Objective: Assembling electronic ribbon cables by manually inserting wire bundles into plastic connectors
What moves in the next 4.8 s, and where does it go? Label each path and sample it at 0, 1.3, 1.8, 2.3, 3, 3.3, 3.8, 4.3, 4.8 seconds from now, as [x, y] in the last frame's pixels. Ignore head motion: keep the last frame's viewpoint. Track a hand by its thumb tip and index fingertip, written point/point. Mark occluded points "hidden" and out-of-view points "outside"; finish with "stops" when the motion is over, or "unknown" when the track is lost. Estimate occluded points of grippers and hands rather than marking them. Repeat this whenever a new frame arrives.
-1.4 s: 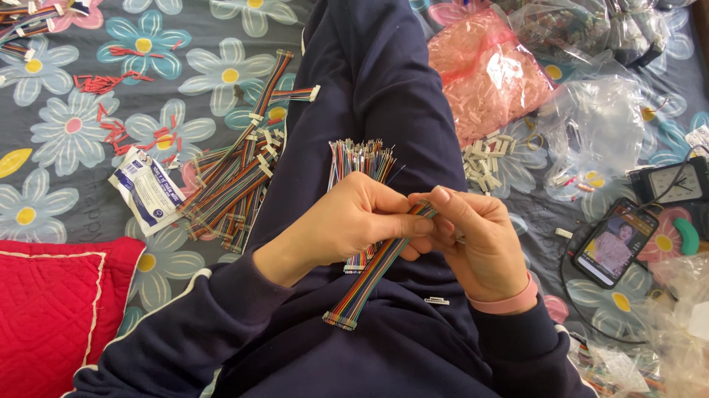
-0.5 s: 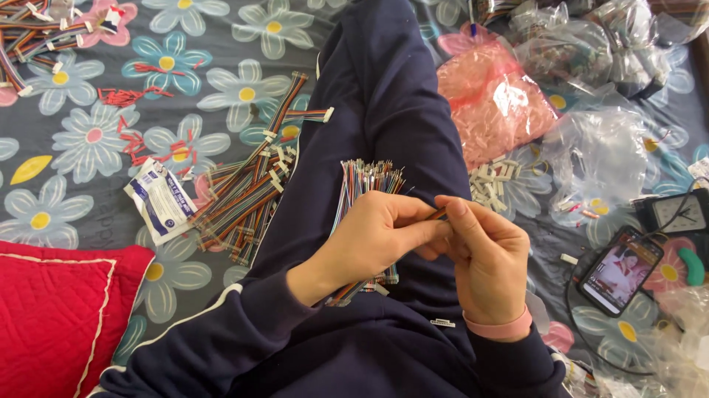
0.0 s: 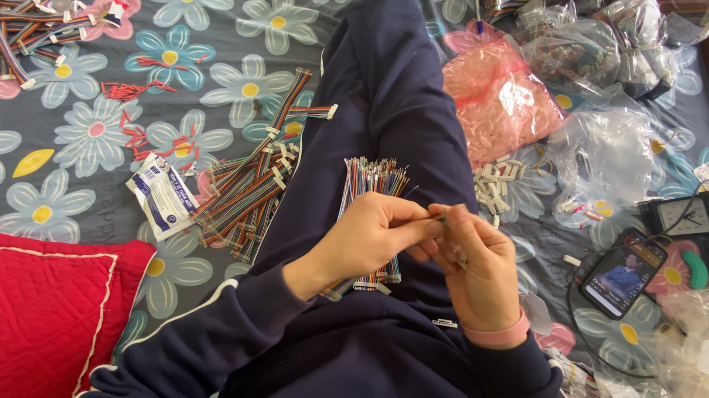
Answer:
multicolored ribbon cable: [382, 256] [350, 265] [345, 264] [343, 260] [363, 252] [335, 260] [359, 253] [360, 254] [339, 242]
white plastic connector: [461, 261] [425, 251] [419, 255] [413, 248] [410, 249] [400, 257] [407, 253] [402, 255] [408, 243]
left hand: [436, 230]/[438, 243] [398, 266]/[399, 278] [399, 264]/[395, 276] [393, 260]/[395, 268] [393, 260]/[391, 272] [385, 263]/[382, 271] [388, 258]/[384, 278] [385, 258]/[376, 278] [388, 248]/[365, 257]
right hand: [462, 213]/[437, 211] [438, 254]/[422, 238] [432, 260]/[417, 245] [424, 249]/[415, 234] [410, 253]/[412, 240] [403, 264]/[399, 250] [401, 258]/[407, 241] [397, 259]/[400, 247] [404, 244]/[406, 231]

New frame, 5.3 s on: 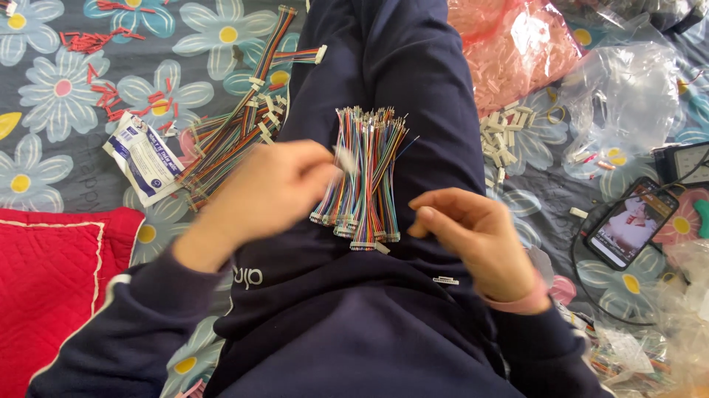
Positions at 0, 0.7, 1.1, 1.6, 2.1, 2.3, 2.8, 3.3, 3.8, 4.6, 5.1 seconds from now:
multicolored ribbon cable: [294, 182] [348, 190] hidden hidden hidden hidden hidden hidden hidden hidden hidden
multicolored ribbon cable: hidden hidden [335, 202] [426, 150] [385, 165] [389, 163] [381, 199] [385, 252] [385, 257] [370, 225] [355, 237]
white plastic connector: [445, 281] [448, 287] [459, 246] hidden hidden hidden hidden hidden hidden [453, 184] [421, 207]
white plastic connector: hidden hidden hidden hidden hidden hidden hidden hidden hidden [457, 204] [444, 238]
left hand: [328, 177]/[330, 181] [345, 219]/[349, 207] [338, 156]/[324, 141] [403, 238]/[385, 151] [400, 197]/[417, 198] [401, 191]/[422, 192] [381, 143]/[402, 138] [427, 214]/[444, 210] [431, 216]/[444, 218] [412, 191]/[424, 192] [405, 220]/[414, 227]
right hand: [421, 214]/[415, 205] [453, 295]/[448, 287] [469, 249]/[439, 241] [426, 231]/[407, 232] [406, 247]/[409, 261] [407, 247]/[402, 251] [392, 270]/[383, 274] [446, 185]/[429, 183] [439, 187]/[432, 199] [470, 168]/[418, 141] [433, 208]/[414, 191]

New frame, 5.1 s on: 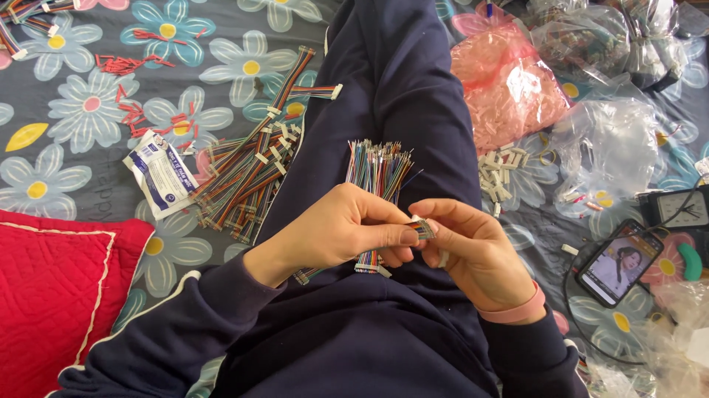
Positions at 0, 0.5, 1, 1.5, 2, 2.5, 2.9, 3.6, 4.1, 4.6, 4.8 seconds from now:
multicolored ribbon cable: [360, 252] [342, 256] [340, 253] [334, 254] [333, 250] [347, 242] [360, 232] [338, 222] hidden hidden hidden
multicolored ribbon cable: hidden hidden hidden hidden hidden hidden hidden hidden [373, 213] [399, 219] [387, 195]
white plastic connector: [424, 226] [422, 239] [418, 240] [410, 240] [400, 238] [400, 237] [412, 224] [389, 208] hidden hidden hidden
left hand: [408, 238]/[416, 245] [402, 252]/[401, 260] [397, 252]/[396, 259] [390, 253]/[389, 258] [384, 246]/[386, 259] [381, 245]/[370, 268] [386, 231]/[366, 246] [375, 217]/[371, 226] [370, 251]/[353, 252] [389, 238]/[404, 212] [392, 229]/[415, 217]
right hand: [434, 229]/[417, 212] [433, 241]/[420, 227] [429, 241]/[415, 226] [421, 243]/[409, 229] [398, 244]/[402, 234] [396, 242]/[399, 232] [411, 227]/[410, 216] [405, 216]/[406, 204] [360, 274]/[381, 270] [412, 260]/[409, 270] [409, 255]/[406, 258]

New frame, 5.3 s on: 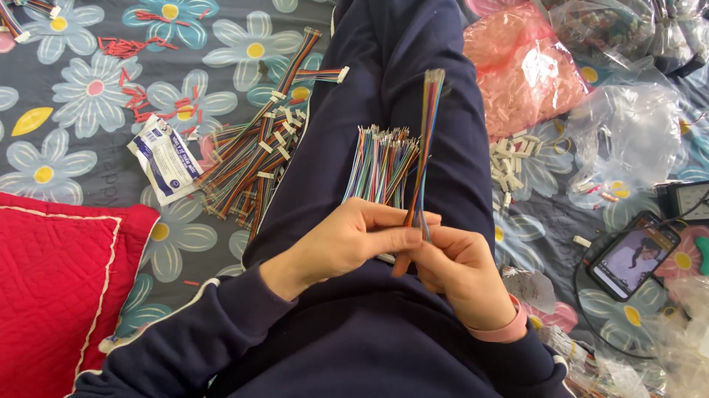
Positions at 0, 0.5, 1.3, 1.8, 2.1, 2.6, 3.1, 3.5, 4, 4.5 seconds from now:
multicolored ribbon cable: [423, 166] [399, 165] [386, 249] [388, 253] [386, 255] [389, 260] [405, 259] [395, 256] [422, 221] [375, 240]
left hand: [414, 242]/[438, 228] [408, 194]/[424, 202] [433, 219]/[443, 219] [435, 226]/[443, 227] [434, 225]/[436, 235] [436, 227]/[441, 233] [435, 227]/[446, 232] [441, 226]/[437, 241] [452, 220]/[460, 211] [418, 224]/[428, 229]
right hand: [416, 244]/[400, 255] [409, 251]/[396, 259] [446, 190]/[426, 187] [468, 195]/[431, 192] [469, 199]/[431, 195] [444, 208]/[424, 198] [465, 212]/[439, 205] [461, 204]/[431, 200] [475, 198]/[462, 195] [451, 235]/[438, 195]

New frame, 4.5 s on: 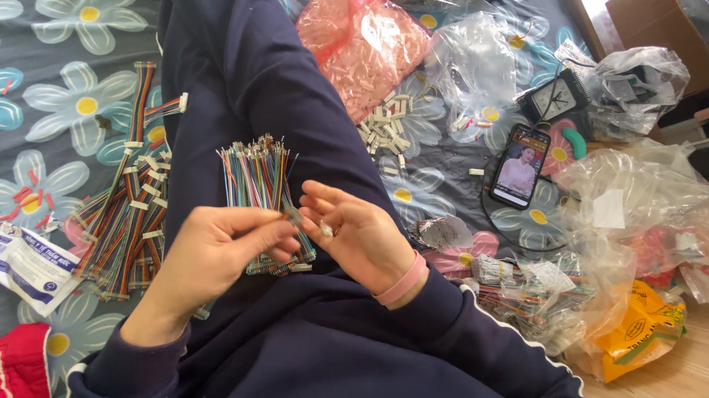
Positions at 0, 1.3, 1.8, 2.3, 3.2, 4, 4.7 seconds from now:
multicolored ribbon cable: [246, 263] [259, 277] [257, 280] [257, 275] [247, 268] [245, 272] [245, 274]
white plastic connector: [327, 229] [308, 254] [323, 247] [322, 245] [306, 243] stops
left hand: [283, 230]/[299, 229] [296, 272]/[310, 276] [293, 273]/[301, 279] [292, 270]/[302, 275] [283, 269]/[294, 271] [283, 266]/[293, 271] [280, 263]/[288, 269]
right hand: [329, 224]/[307, 189] [316, 259]/[306, 252] [333, 251]/[324, 244] [331, 245]/[321, 239] [310, 245]/[306, 236] [303, 246]/[301, 238] [300, 246]/[302, 236]

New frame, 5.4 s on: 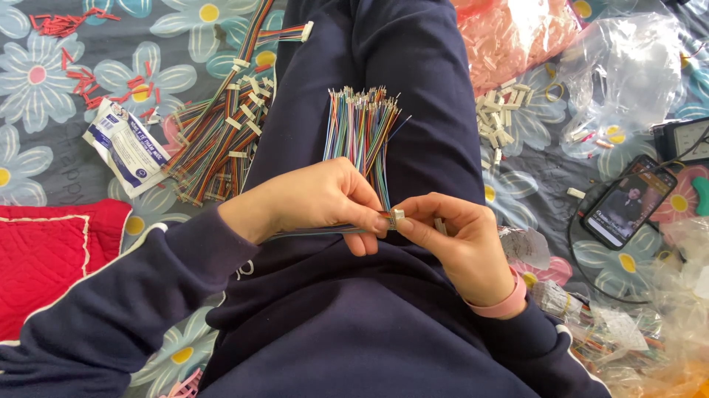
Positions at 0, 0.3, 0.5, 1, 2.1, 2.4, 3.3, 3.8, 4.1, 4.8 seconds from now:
multicolored ribbon cable: [327, 230] [343, 215] [351, 210] [346, 213] [329, 211] [345, 211] hidden hidden hidden hidden
multicolored ribbon cable: hidden hidden hidden hidden hidden hidden [370, 171] [374, 138] [410, 140] [369, 159]
white plastic connector: [398, 219] [399, 210] [409, 200] [397, 207] [402, 197] [398, 203] hidden hidden hidden hidden
left hand: [379, 230]/[385, 233] [384, 223]/[377, 241] [387, 211]/[380, 236] [379, 214]/[369, 242] [387, 209]/[375, 214] [375, 202]/[369, 210] [325, 151]/[332, 157] [384, 191]/[380, 188] [414, 213]/[435, 200] [368, 102]/[391, 94]
right hand: [392, 225]/[396, 216] [396, 216]/[398, 205] [408, 203]/[408, 194] [395, 210]/[397, 201] [405, 197]/[400, 188] [397, 204]/[395, 196] [380, 205]/[379, 208] [405, 216]/[380, 225] [402, 223]/[392, 225] [380, 243]/[364, 250]

